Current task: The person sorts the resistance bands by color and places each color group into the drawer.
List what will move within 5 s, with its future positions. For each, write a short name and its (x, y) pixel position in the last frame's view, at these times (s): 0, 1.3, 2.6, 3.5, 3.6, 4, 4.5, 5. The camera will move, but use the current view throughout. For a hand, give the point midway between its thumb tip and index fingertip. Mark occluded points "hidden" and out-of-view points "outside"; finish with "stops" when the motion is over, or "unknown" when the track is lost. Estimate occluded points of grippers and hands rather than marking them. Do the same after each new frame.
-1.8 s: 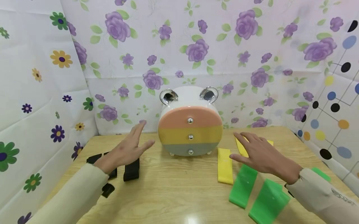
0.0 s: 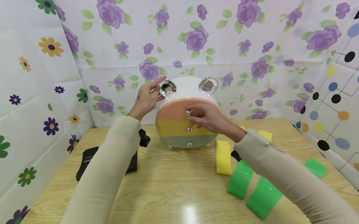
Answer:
peach-pink drawer: (187, 110) (188, 115) (189, 120) (190, 128) stops
right hand: (184, 114) (184, 124) (187, 132) (192, 143) (198, 146) (228, 148) (240, 153) (245, 160)

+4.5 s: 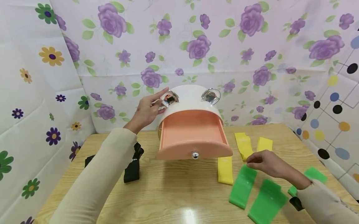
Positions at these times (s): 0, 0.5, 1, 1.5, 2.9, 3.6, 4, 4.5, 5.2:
green resistance band: (243, 186) (243, 186) (243, 183) (247, 160) (218, 116) (205, 128) stops
right hand: (242, 163) (246, 169) (244, 165) (246, 142) (217, 98) (204, 119) (210, 113) (229, 127) (256, 152)

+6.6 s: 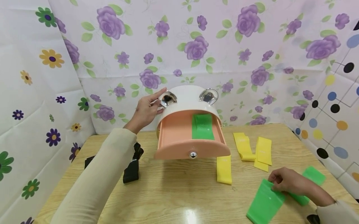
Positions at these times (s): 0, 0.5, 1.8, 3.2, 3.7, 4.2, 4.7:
green resistance band: (266, 202) (264, 196) (247, 125) (199, 127) (198, 130) stops
right hand: (266, 183) (259, 175) (249, 108) (193, 119) (193, 118) (215, 122) (250, 132)

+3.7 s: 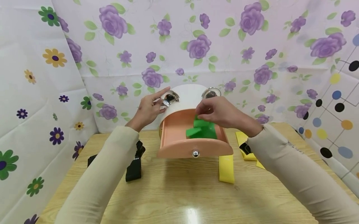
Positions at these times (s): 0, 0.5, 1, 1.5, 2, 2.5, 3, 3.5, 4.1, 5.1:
green resistance band: (309, 190) (309, 190) (309, 190) (309, 190) (309, 190) (306, 183) (304, 185) (292, 168) (283, 145) (240, 108)
right hand: (195, 117) (217, 121) (253, 131) (278, 141) (298, 154) (308, 168) (300, 167) (285, 152) (277, 130) (237, 92)

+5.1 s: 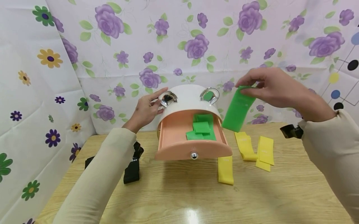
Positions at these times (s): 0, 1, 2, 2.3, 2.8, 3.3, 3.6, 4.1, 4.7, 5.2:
peach-pink drawer: (192, 141) (192, 141) (192, 141) (192, 141) (192, 141) (192, 141) (192, 141) (191, 137) (192, 134) (192, 131)
green resistance band: (238, 110) (201, 128) (200, 121) stops
right hand: (236, 92) (195, 117) (214, 139) (208, 161) (198, 164) (194, 163) (194, 163) (192, 157) (192, 151) (191, 146)

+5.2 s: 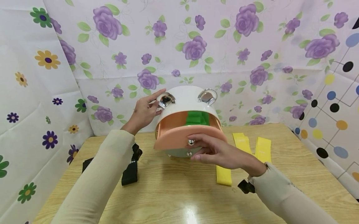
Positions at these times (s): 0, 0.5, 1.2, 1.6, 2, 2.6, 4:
peach-pink drawer: (190, 132) (189, 129) (188, 125) (188, 123) stops
right hand: (189, 147) (188, 141) (187, 134) (186, 131) (185, 129) (187, 130) (186, 144)

